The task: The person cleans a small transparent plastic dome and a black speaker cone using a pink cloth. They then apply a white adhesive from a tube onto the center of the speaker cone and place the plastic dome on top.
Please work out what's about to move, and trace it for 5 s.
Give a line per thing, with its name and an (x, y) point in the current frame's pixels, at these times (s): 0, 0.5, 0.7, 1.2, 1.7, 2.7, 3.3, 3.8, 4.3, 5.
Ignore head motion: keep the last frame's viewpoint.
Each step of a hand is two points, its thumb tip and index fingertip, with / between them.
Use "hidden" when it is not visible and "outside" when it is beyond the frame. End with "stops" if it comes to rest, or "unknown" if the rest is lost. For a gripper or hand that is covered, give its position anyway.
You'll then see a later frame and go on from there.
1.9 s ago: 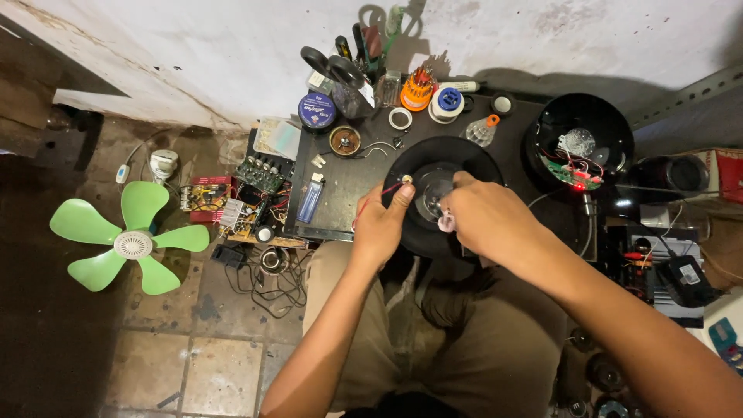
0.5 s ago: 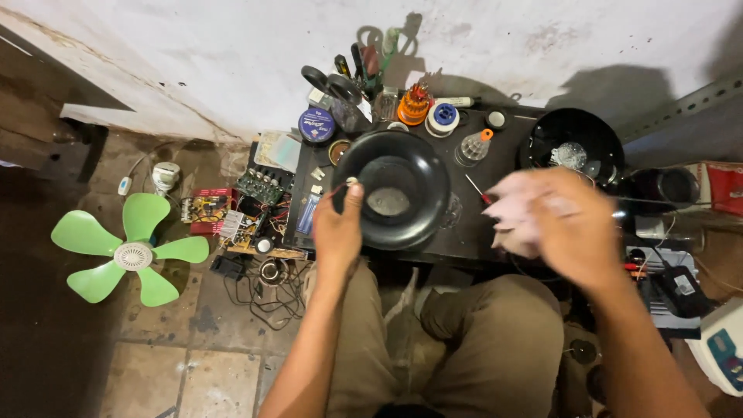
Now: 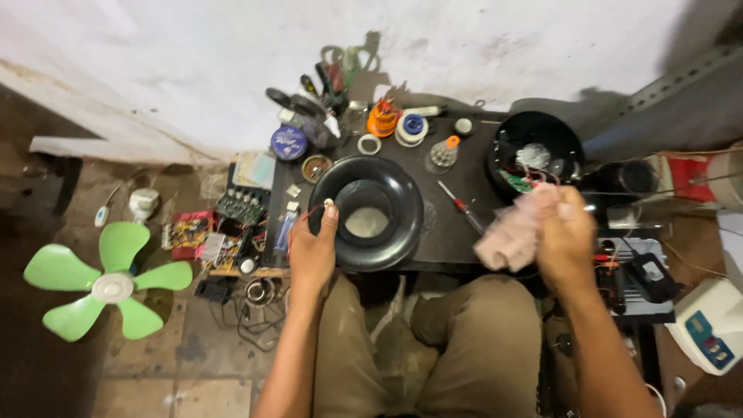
black ring-shaped speaker cone: (367, 212) (376, 216) (379, 216) (381, 215) (392, 218) (379, 213) (419, 224) (426, 225) stops
pink cloth: (515, 232) (535, 251) (629, 254) (659, 167) (644, 189) stops
transparent plastic dome: (425, 216) hidden hidden hidden hidden (461, 202) (434, 186) (323, 217) (329, 220) (329, 220)
white adhesive tube: (332, 124) (332, 124) (332, 124) (332, 124) (332, 124) (332, 124) (332, 124) (332, 124) (332, 124) (319, 108)
left hand: (330, 208)/(322, 210) (351, 209)/(342, 212) (358, 205)/(352, 212) (359, 208)/(350, 210) (361, 204)/(347, 211) (354, 200)/(342, 208) (406, 217)/(378, 206) (416, 275)/(387, 232) (397, 213)/(386, 235) (293, 76)/(268, 70)
right hand: (543, 198)/(532, 203) (553, 229)/(546, 230) (652, 235)/(649, 229) (617, 192)/(636, 162) (661, 193)/(658, 191) (448, 229)/(458, 174) (423, 217)/(430, 160) (317, 239)/(312, 194) (356, 176)/(358, 161) (338, 136)/(338, 110)

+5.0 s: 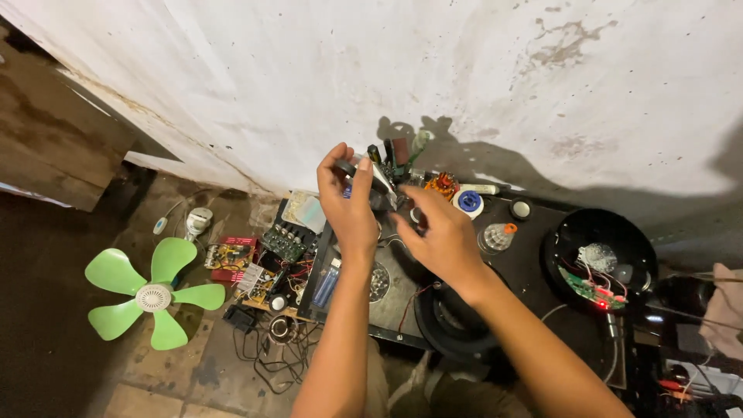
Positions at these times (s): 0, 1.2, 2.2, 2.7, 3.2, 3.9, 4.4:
white adhesive tube: (382, 180) (546, 227) (515, 219) (541, 226) (540, 234) (531, 233) (518, 224)
small white tube cap: hidden (492, 236) (476, 228) hidden hidden (457, 275) (453, 254)
left hand: (368, 160)/(344, 148) (505, 239)/(506, 232) (477, 232)/(477, 223) (444, 308)/(445, 303) (440, 314)/(446, 317) (453, 281)/(454, 278) (468, 258)/(473, 246)
right hand: (398, 214)/(403, 191) (539, 225)/(524, 213) (509, 225)/(501, 218) (535, 233)/(527, 227) (536, 247)/(527, 239) (525, 247)/(521, 237) (510, 237)/(508, 229)

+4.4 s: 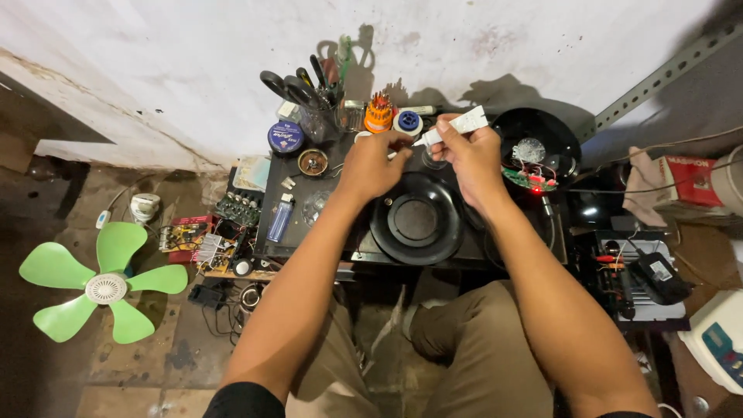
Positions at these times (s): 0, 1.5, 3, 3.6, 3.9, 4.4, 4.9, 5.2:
white adhesive tube: (453, 127) (434, 186) (346, 210) (339, 204) (339, 209) (343, 207) (355, 198) (357, 197)
small white tube cap: (392, 154) hidden (377, 152) stops
thin metal wire pin: hidden hidden (314, 221) (315, 227) (316, 233) (324, 249) (321, 239) (319, 244)
left hand: (406, 153)/(409, 143) (400, 166)/(401, 165) (302, 227)/(309, 220) (311, 233)/(312, 227) (313, 239)/(314, 234) (311, 252)/(314, 251) (315, 254)/(313, 252) (315, 258)/(313, 253)
right hand: (439, 122)/(438, 119) (417, 185)/(410, 170) (333, 222)/(331, 197) (330, 215)/(324, 195) (332, 221)/(328, 199) (337, 224)/(332, 200) (345, 214)/(342, 189) (348, 211)/(344, 188)

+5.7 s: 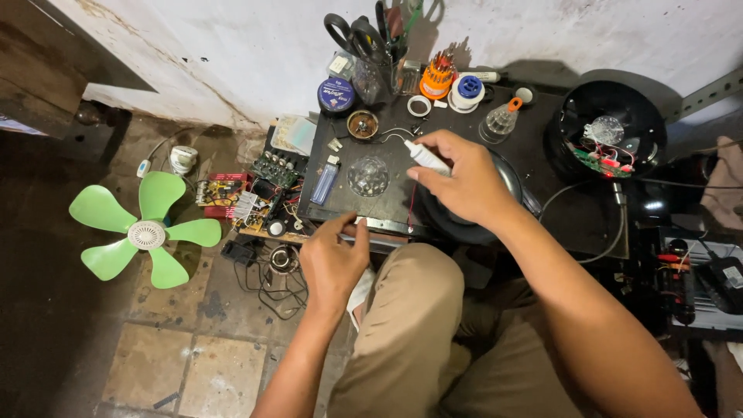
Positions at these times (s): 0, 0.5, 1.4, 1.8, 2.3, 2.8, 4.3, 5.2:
black ring-shaped speaker cone: (478, 195) (478, 195) (492, 184) (511, 156) (501, 157) stops
white adhesive tube: (428, 158) (527, 130) (548, 128) (551, 119) (523, 132) stops
left hand: (363, 223)/(357, 215) (421, 171)/(422, 142) (435, 157)/(432, 155) (445, 134)/(458, 137) (437, 145)/(453, 150) stops
right hand: (411, 171)/(412, 146) (520, 128)/(516, 110) (554, 134)/(559, 114) (550, 119)/(546, 107) (523, 122)/(517, 123) stops

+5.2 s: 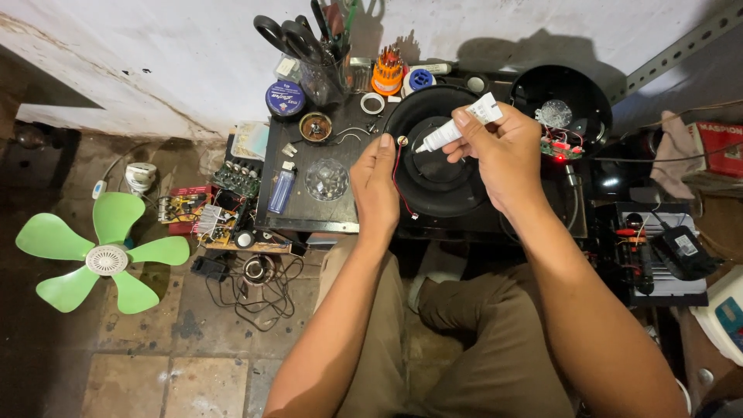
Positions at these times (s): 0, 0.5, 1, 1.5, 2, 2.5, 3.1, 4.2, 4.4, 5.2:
white adhesive tube: (460, 124) (460, 122) (462, 119) (465, 115) (466, 115) (468, 112) (473, 109) (482, 107) (483, 106) (490, 104)
left hand: (387, 143)/(406, 147) (386, 143)/(406, 148) (387, 144)/(406, 150) (387, 144)/(406, 148) (387, 144)/(406, 151) (387, 144)/(406, 151) (388, 145)/(405, 150) (386, 137)/(392, 169) (387, 137)/(398, 164) (383, 136)/(385, 169)
right hand: (459, 113)/(454, 114) (461, 110)/(455, 111) (464, 107)/(458, 108) (467, 103)/(461, 105) (469, 103)/(462, 102) (472, 100)/(466, 101) (476, 97)/(472, 98) (482, 94)/(481, 101) (483, 93)/(482, 101) (492, 92)/(489, 98)

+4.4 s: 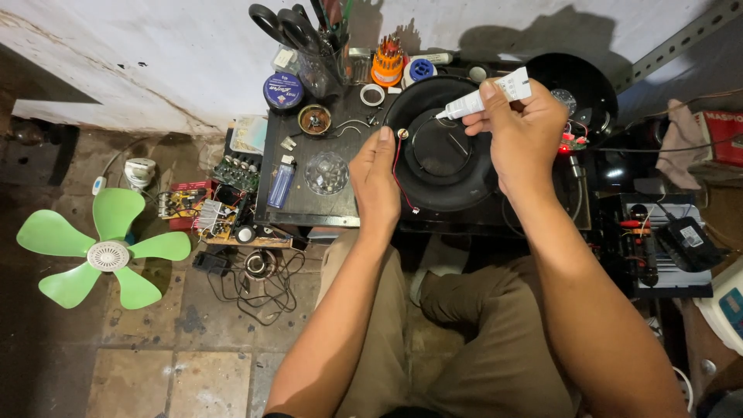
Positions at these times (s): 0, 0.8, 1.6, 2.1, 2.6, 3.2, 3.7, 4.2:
black ring-shaped speaker cone: (441, 144) (438, 142) (434, 139) (429, 137) (427, 136) (423, 133) stops
white adhesive tube: (484, 96) (492, 94) (497, 96) (499, 99) (499, 103) (497, 108) (496, 111) (495, 114)
left hand: (385, 129)/(398, 157) (382, 129)/(384, 162) (377, 128)/(383, 161) (373, 128)/(382, 159) (370, 129)/(376, 162) (367, 127)/(371, 161) stops
right hand: (485, 83)/(483, 91) (493, 81)/(490, 88) (498, 84)/(496, 90) (501, 87)/(498, 93) (501, 91)/(498, 97) (497, 95)/(494, 99) (494, 99)/(492, 103) (493, 102)/(491, 106)

